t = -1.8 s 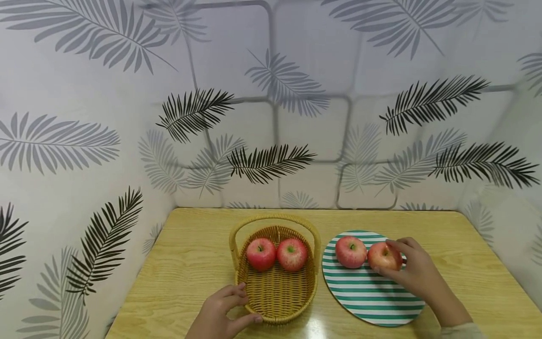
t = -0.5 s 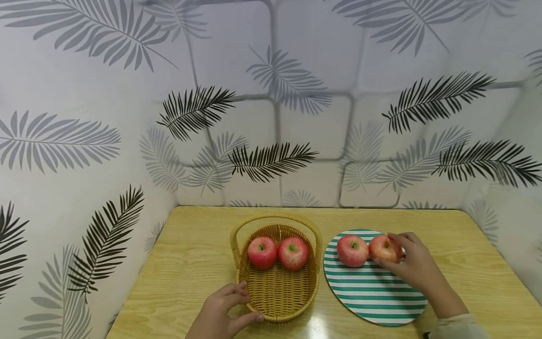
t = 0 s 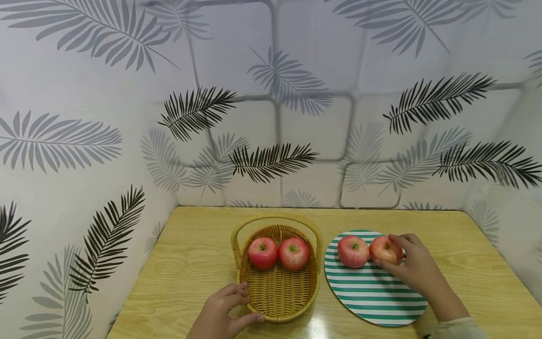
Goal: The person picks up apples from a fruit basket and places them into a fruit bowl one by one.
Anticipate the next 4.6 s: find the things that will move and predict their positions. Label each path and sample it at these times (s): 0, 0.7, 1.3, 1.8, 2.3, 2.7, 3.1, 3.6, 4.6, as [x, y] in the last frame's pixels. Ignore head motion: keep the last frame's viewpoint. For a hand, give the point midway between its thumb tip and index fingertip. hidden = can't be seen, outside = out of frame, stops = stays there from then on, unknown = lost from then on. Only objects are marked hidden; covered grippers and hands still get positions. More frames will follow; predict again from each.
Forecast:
right hand: [374, 243] [369, 245] [358, 250] [346, 259] [334, 267] [326, 269] [316, 276] [298, 280] [279, 267]

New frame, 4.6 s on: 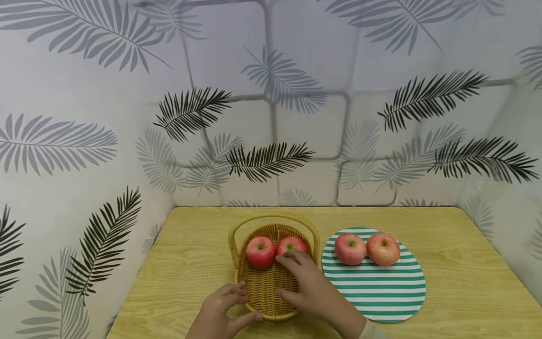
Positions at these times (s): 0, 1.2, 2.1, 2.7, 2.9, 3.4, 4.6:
red apple: [291, 251] [291, 251] [290, 251] [286, 265] [283, 270] [277, 282] [293, 284]
right hand: [277, 266] [279, 243] [285, 242] [278, 258] [275, 263] [271, 273] [284, 275]

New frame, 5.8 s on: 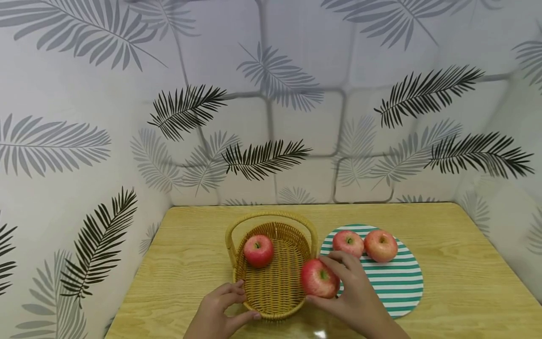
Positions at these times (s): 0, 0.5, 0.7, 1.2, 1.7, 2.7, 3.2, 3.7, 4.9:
red apple: [320, 280] [330, 277] [335, 277] [354, 279] [369, 279] [385, 276] [387, 275] stops
right hand: [309, 270] [319, 269] [323, 269] [340, 270] [355, 268] [369, 266] stops

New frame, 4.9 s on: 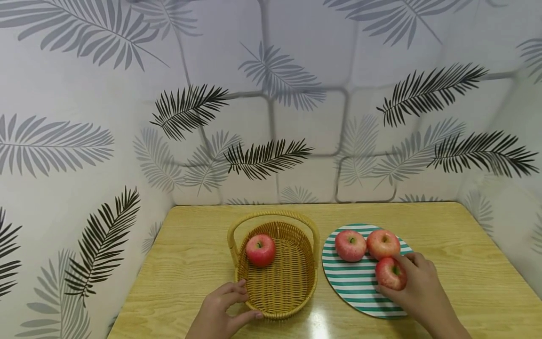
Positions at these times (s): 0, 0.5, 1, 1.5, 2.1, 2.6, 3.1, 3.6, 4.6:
right hand: [374, 264] [372, 263] [366, 265] [353, 266] [340, 267] [330, 269] [320, 270] [311, 270] [299, 268]

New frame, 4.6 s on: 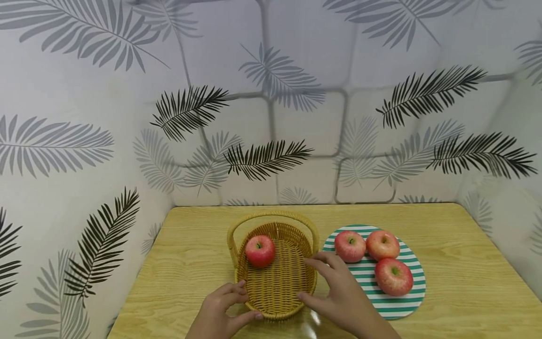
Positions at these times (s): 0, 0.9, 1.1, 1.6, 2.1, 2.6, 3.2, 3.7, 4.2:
right hand: [298, 269] [282, 269] [280, 269] [275, 267] [271, 264] [268, 261] [262, 258] [260, 256] [260, 251]

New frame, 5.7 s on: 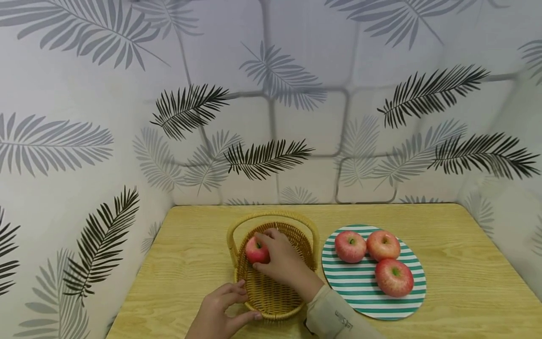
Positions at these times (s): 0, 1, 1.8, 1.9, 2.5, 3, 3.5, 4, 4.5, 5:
red apple: [260, 250] [260, 251] [260, 257] [259, 258] [267, 266] [271, 271] [279, 275] [286, 277] [296, 278] [299, 279]
right hand: [256, 244] [257, 245] [257, 249] [257, 251] [263, 257] [267, 263] [274, 266] [282, 268] [289, 270] [293, 271]

